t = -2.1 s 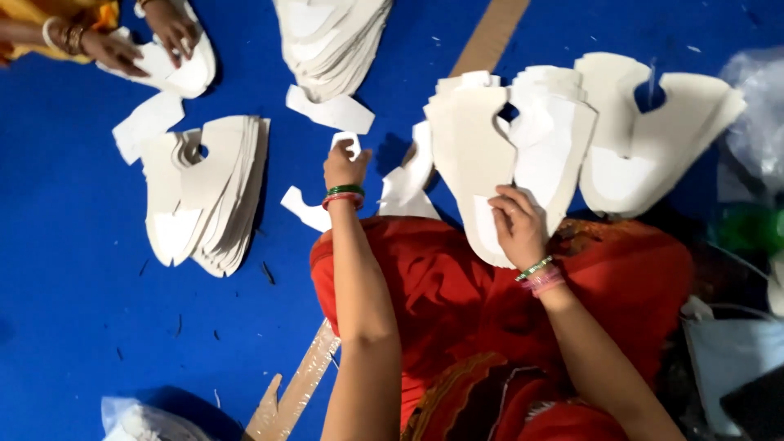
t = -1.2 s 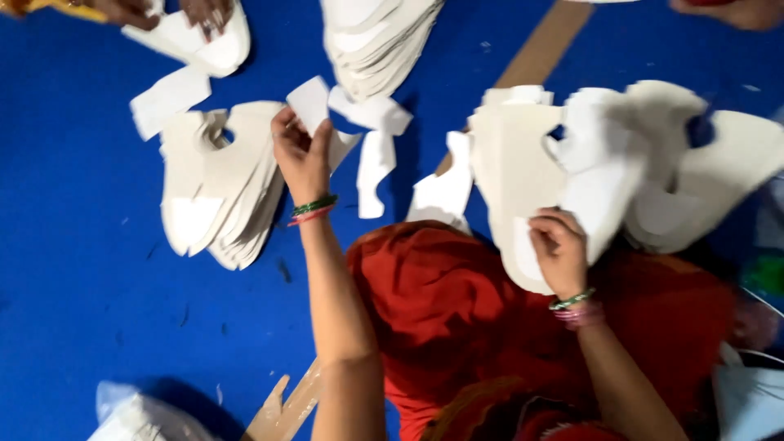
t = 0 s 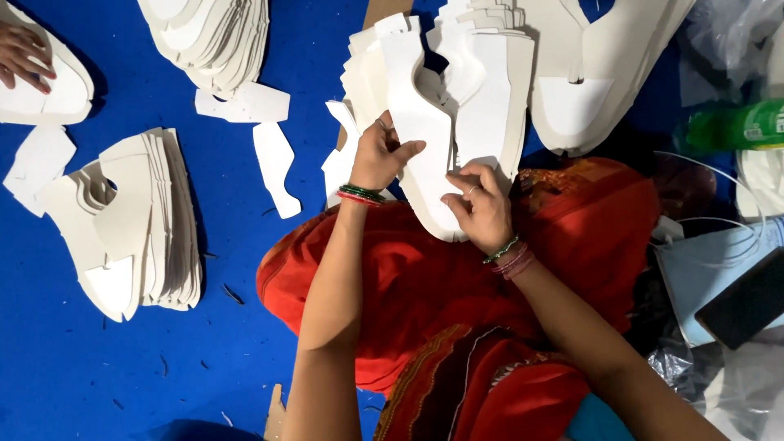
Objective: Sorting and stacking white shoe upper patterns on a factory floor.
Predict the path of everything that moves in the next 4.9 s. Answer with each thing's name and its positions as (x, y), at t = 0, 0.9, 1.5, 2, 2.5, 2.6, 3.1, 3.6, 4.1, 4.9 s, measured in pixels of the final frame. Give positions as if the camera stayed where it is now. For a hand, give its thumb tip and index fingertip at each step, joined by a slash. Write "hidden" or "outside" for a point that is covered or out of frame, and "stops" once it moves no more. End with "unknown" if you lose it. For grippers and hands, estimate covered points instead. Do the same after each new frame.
white side panel cutout: (414, 104) (408, 114) (414, 114) (413, 132) (403, 133) (401, 137) (364, 167) stops
stack of cream shoe uppers: (126, 224) (126, 224) (126, 224) (126, 224) (126, 224) (126, 224) (126, 224) (126, 224) (126, 224) (145, 250)
left hand: (425, 142)/(408, 136) (417, 135)/(396, 148) (418, 131)/(408, 133) (402, 78)/(392, 65) (396, 74)/(389, 69) (397, 76)/(389, 68) (396, 76)/(350, 58) (392, 119)/(342, 114) (60, 200)/(91, 166) (114, 195)/(118, 204)
right hand: (443, 198)/(448, 176) (441, 201)/(438, 176) (437, 204)/(436, 178) (443, 210)/(441, 186) (434, 210)/(434, 183) (434, 209)/(433, 181) (470, 188)/(463, 167) (492, 142)/(543, 93) (450, 159)/(453, 115) (462, 161)/(465, 115)

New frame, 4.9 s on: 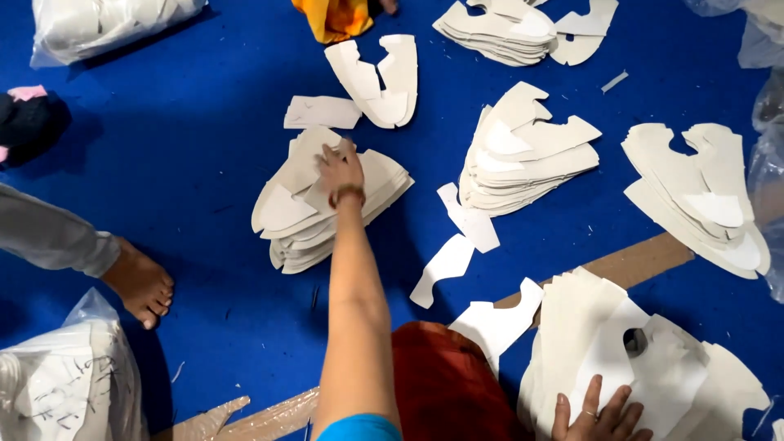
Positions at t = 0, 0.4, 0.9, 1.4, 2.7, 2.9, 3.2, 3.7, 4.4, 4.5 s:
small bunch of white panel cutouts: (322, 113) (322, 113) (322, 113) (322, 113) (326, 149) (326, 144) (334, 116) (395, 280) stops
stack of cream shoe uppers: (321, 200) (332, 194) (349, 215) stops
left hand: (348, 156)/(330, 156) (371, 225)/(351, 198) (361, 386)/(350, 356) (352, 368)/(346, 349) (355, 152)/(346, 122) (353, 155)/(343, 133) (364, 135)/(320, 107) (349, 322)/(348, 296) outside/(538, 424) outside/(547, 424)
right hand: (563, 401)/(600, 378) (567, 383)/(603, 363) (565, 368)/(604, 349) (564, 344)/(596, 325) (406, 350)/(414, 346) (398, 345)/(405, 341) (402, 334)/(410, 333) (484, 343)/(484, 339) (683, 407)/(691, 397) (712, 427)/(746, 440)

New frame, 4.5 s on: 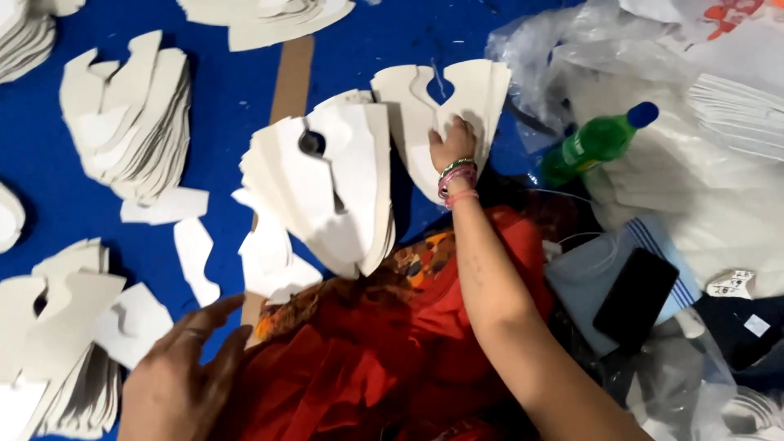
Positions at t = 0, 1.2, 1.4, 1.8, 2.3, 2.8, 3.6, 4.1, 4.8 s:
small bunch of white panel cutouts: (132, 325) (132, 325) (132, 325) (132, 325) (161, 322) (148, 337) stops
white side panel cutout: hidden hidden hidden hidden hidden (274, 175) (389, 144) (382, 145) (380, 158)
cream shoe upper with white toe patch: (441, 126) (359, 130) (365, 165) (397, 162) (380, 171) (364, 199) stops
left hand: (241, 324)/(226, 293) (324, 156)/(251, 101) (337, 199)/(292, 164) (340, 198)/(303, 171) (202, 329)/(164, 340) (268, 227)/(268, 218) (379, 248)/(372, 209) (373, 248)/(374, 214) (390, 234)/(374, 198)
right hand: (423, 132)/(442, 116) (399, 143)/(415, 102) (394, 183)/(415, 144) (419, 164)/(441, 142) (402, 179)/(417, 155) (366, 217)/(350, 196) (394, 162)/(394, 140) (390, 161)/(391, 131) (382, 141)/(385, 114)

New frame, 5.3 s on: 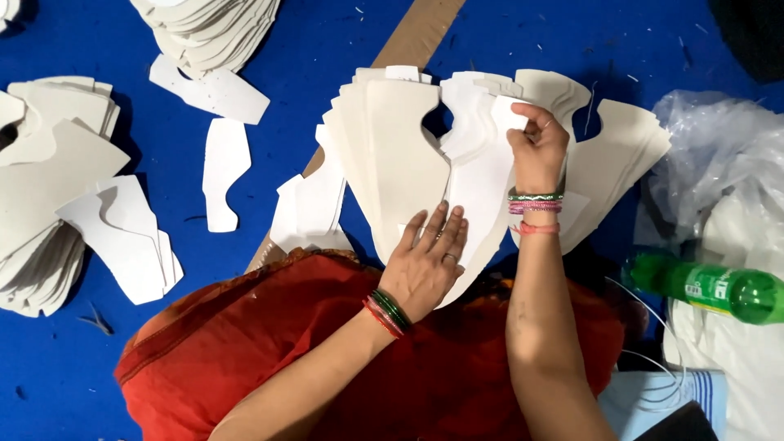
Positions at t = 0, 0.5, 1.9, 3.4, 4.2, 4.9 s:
small bunch of white panel cutouts: (126, 238) (126, 238) (134, 211) hidden hidden hidden
white side panel cutout: (485, 172) (479, 147) (473, 177) stops
white side panel cutout: hidden hidden hidden (401, 169) (400, 168) (396, 152)
left hand: (457, 268)/(460, 220) (462, 264)/(465, 215) (116, 229)/(59, 180) (413, 202)/(402, 189) (405, 173)/(393, 159) (397, 115)/(385, 100)
right hand: (507, 133)/(512, 110) (495, 125)/(511, 102) (399, 207)/(401, 179) (425, 263)/(428, 246) (425, 263)/(419, 236) (423, 264)/(417, 238)

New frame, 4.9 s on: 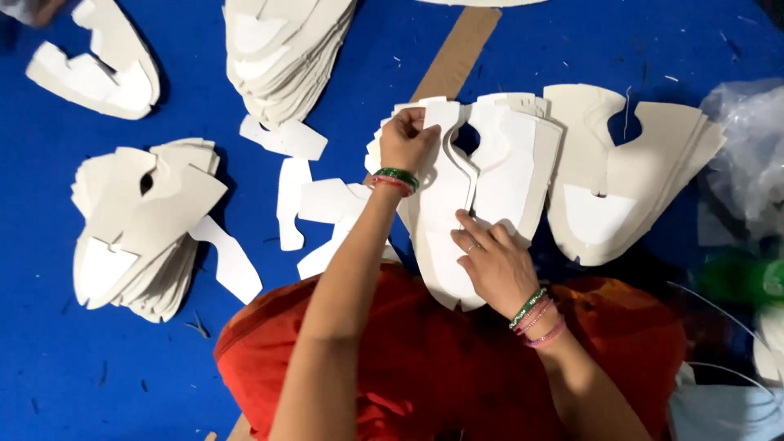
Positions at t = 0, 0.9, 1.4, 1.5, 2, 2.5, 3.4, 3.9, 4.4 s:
cream shoe upper with white toe patch: (609, 178) (609, 178) (609, 178) (609, 178) (609, 178) (609, 178) (609, 178) (598, 176) (652, 132)
left hand: (436, 128)/(426, 117) (429, 118)/(438, 110) (427, 118)/(430, 92) (426, 117)/(427, 89) (426, 111)/(420, 93) (431, 117)/(438, 107) (456, 193)/(448, 164) (459, 244)/(454, 193) (447, 222)/(450, 196)
right hand: (462, 260)/(455, 235) (456, 253)/(447, 223) (451, 254)/(445, 220) (452, 252)/(445, 220) (450, 253)/(446, 225) (447, 252)/(443, 224) (487, 221)/(476, 204) (621, 188)/(651, 188) (688, 139)/(746, 128)

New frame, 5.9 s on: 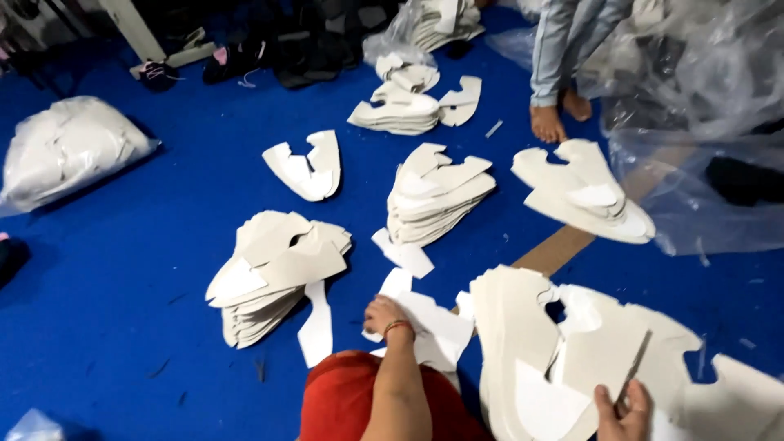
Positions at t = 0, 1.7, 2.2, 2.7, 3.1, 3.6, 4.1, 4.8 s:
white side panel cutout: (391, 298) hidden (611, 363) (628, 361) (593, 364) (652, 357) (624, 353) (591, 366)
cream shoe upper with white toe patch: (566, 365) (551, 351) stops
left hand: (386, 308)/(374, 298) (159, 202)/(164, 204) (408, 159)/(425, 155) (574, 347)/(575, 320) (545, 381)/(564, 355) (528, 394)/(548, 380) (523, 407)/(548, 391) (520, 420)/(540, 408)

